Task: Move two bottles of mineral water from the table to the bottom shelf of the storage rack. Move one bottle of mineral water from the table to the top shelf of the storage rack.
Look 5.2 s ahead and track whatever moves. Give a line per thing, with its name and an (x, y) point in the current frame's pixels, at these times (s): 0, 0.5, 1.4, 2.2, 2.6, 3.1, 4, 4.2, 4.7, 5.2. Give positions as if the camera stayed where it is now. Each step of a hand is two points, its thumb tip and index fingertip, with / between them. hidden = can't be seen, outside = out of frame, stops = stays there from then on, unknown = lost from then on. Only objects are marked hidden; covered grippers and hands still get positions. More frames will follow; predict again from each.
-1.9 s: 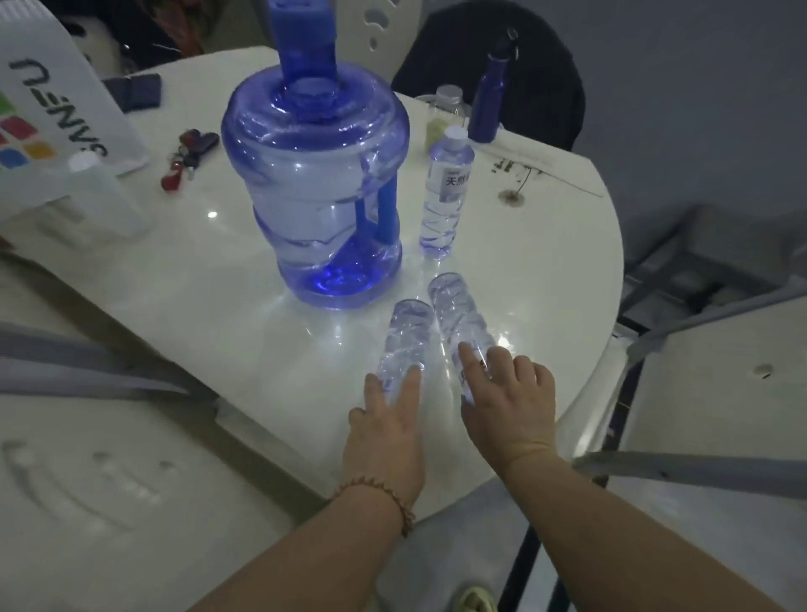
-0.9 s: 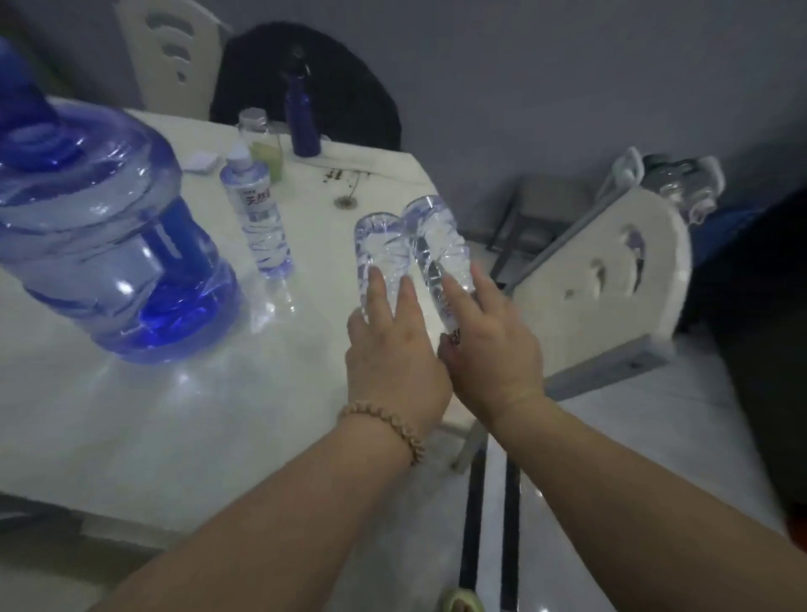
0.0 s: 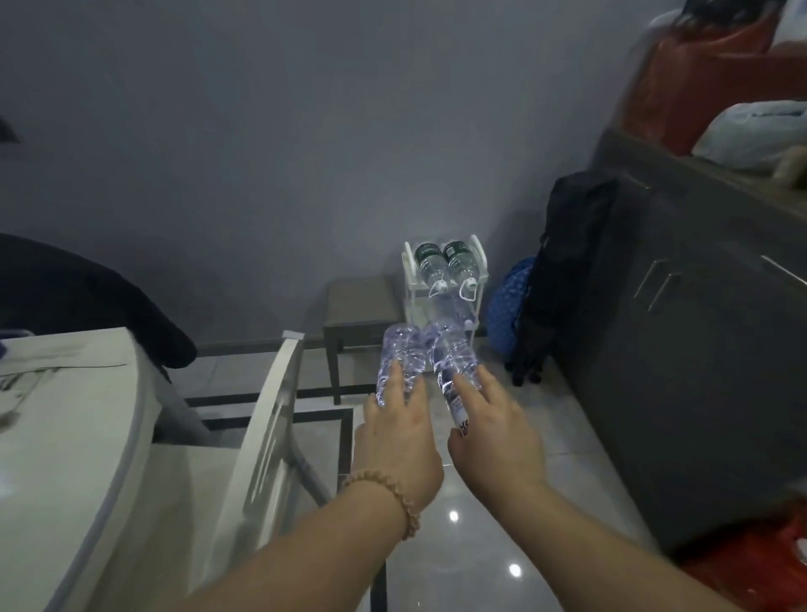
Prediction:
small clear mineral water bottle: (401, 368) (425, 291) (427, 308) (423, 318) (422, 316) (422, 314) (418, 307) (418, 307) hidden hidden
small clear mineral water bottle: (455, 372) (453, 295) (442, 313) (433, 317) (435, 317) (434, 313) (429, 304) (429, 304) hidden hidden
left hand: (425, 444)/(418, 366) (434, 340)/(433, 300) (439, 330)/(432, 312) (437, 344)/(431, 319) (432, 330)/(434, 314) (427, 327)/(424, 311) (409, 342)/(403, 320) (395, 322)/(385, 294) (331, 267)/(309, 221) (60, 448)/outside
right hand: (456, 428)/(454, 367) (455, 336)/(453, 304) (445, 333)/(444, 316) (435, 320)/(434, 318) (437, 338)/(435, 325) (432, 330)/(434, 311) (422, 347)/(417, 323) (412, 329)/(406, 302) (355, 273)/(337, 231) (134, 421)/(66, 346)

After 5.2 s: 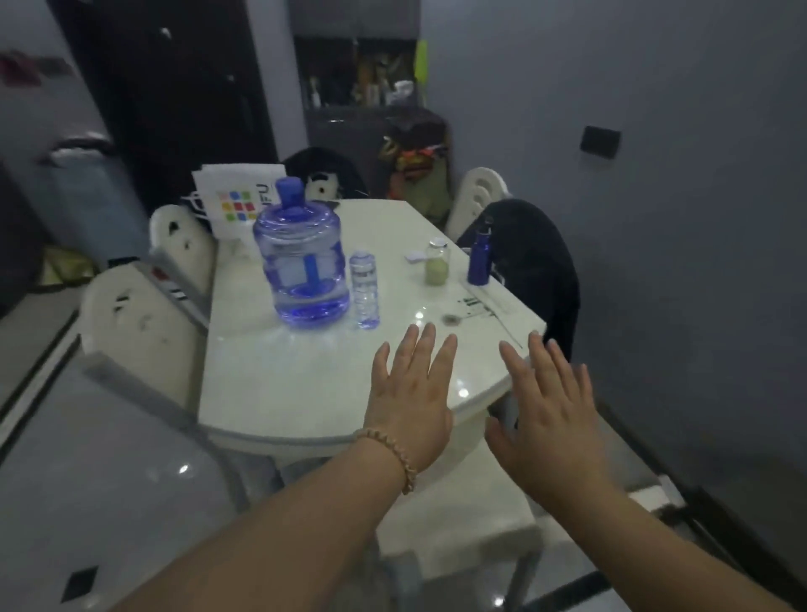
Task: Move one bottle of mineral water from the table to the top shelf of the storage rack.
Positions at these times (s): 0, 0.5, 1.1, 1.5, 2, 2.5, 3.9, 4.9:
small clear mineral water bottle: (364, 290) (364, 290) (364, 290) (360, 317) (295, 387) (341, 381) outside outside
left hand: (445, 390)/(450, 323) (241, 353)/(254, 305) (293, 318)/(317, 293) (314, 324)/(321, 282) (269, 377)/(298, 357) (305, 376)/(336, 349) outside outside
right hand: (484, 420)/(505, 342) (300, 347)/(302, 296) (358, 278)/(349, 251) (352, 313)/(349, 293) (273, 387)/(298, 375) (313, 390)/(333, 375) outside outside

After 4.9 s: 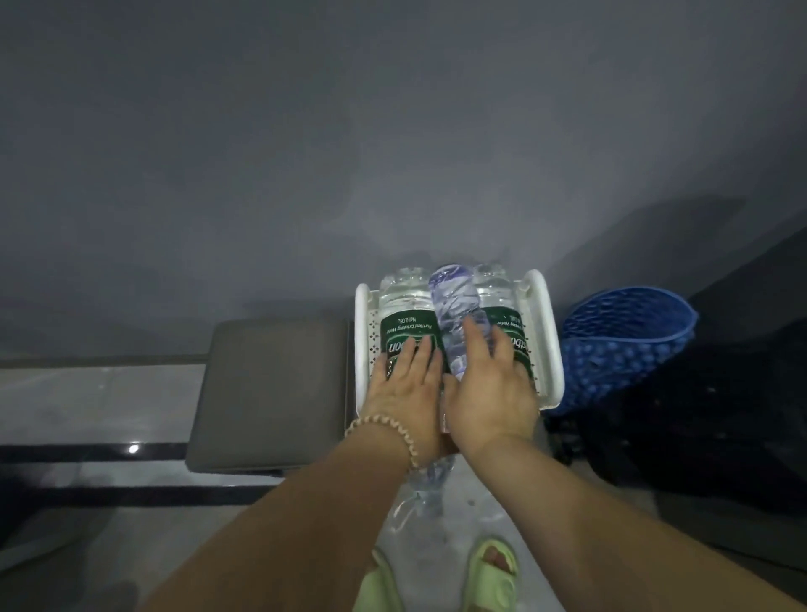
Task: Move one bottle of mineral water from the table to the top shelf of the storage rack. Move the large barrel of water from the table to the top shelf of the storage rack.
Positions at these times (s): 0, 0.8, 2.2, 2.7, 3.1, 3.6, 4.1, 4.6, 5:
small clear mineral water bottle: (459, 322) (451, 323) (460, 365) stops
left hand: (462, 424)/(439, 338) (451, 446)/(415, 344) unknown
right hand: (448, 369)/(473, 310) (433, 381)/(439, 325) unknown

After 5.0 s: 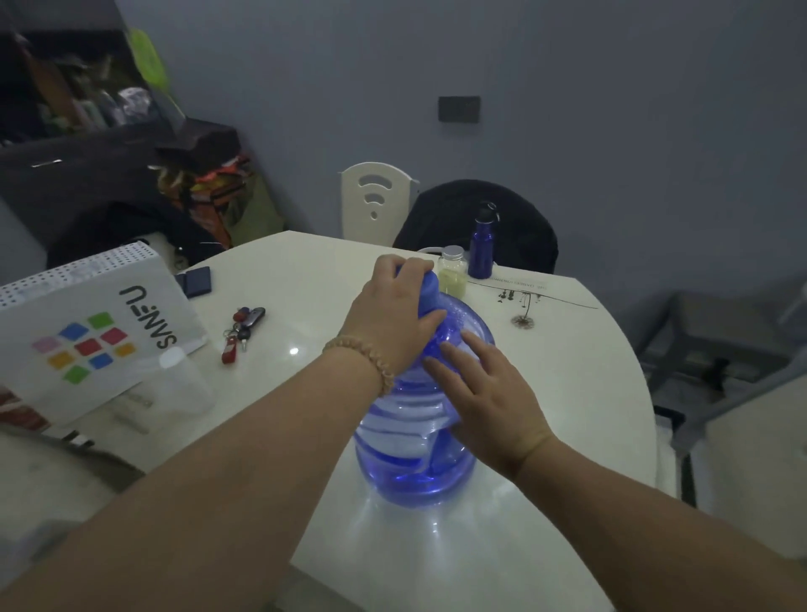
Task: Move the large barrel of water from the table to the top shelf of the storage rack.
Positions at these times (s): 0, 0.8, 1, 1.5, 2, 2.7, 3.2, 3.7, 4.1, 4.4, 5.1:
large blue water barrel: (416, 391) (502, 490) (502, 494) (506, 503) (541, 533) outside outside outside outside outside outside
left hand: (442, 308)/(429, 261) (588, 415)/(566, 346) (599, 427)/(567, 357) (598, 419)/(582, 365) (658, 460)/(649, 404) outside unknown
right hand: (457, 420)/(432, 361) (617, 548)/(578, 486) (592, 550)/(566, 481) (558, 514)/(568, 469) (599, 575)/(623, 526) outside unknown

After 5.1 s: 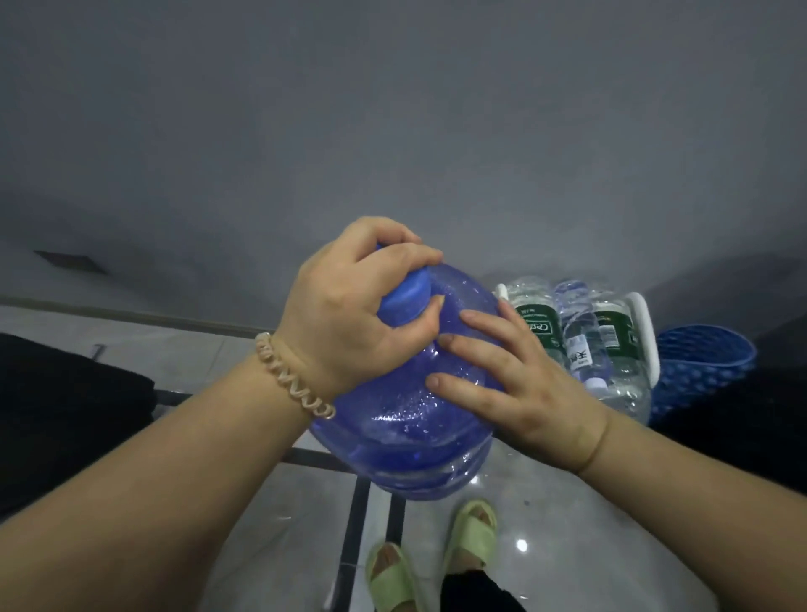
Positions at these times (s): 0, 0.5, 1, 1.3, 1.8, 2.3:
large blue water barrel: (410, 385) (414, 262) (402, 264) (402, 267) (408, 273) (418, 288)
left hand: (433, 293)/(430, 252) (424, 209)/(417, 187) (411, 226)/(406, 210) (408, 233)/(402, 218) (417, 243)/(410, 229) (436, 264)/(430, 246)
right hand: (454, 378)/(433, 361) (440, 270)/(427, 261) (427, 274)/(414, 265) (423, 279)/(412, 268) (430, 285)/(419, 275) (448, 303)/(434, 290)

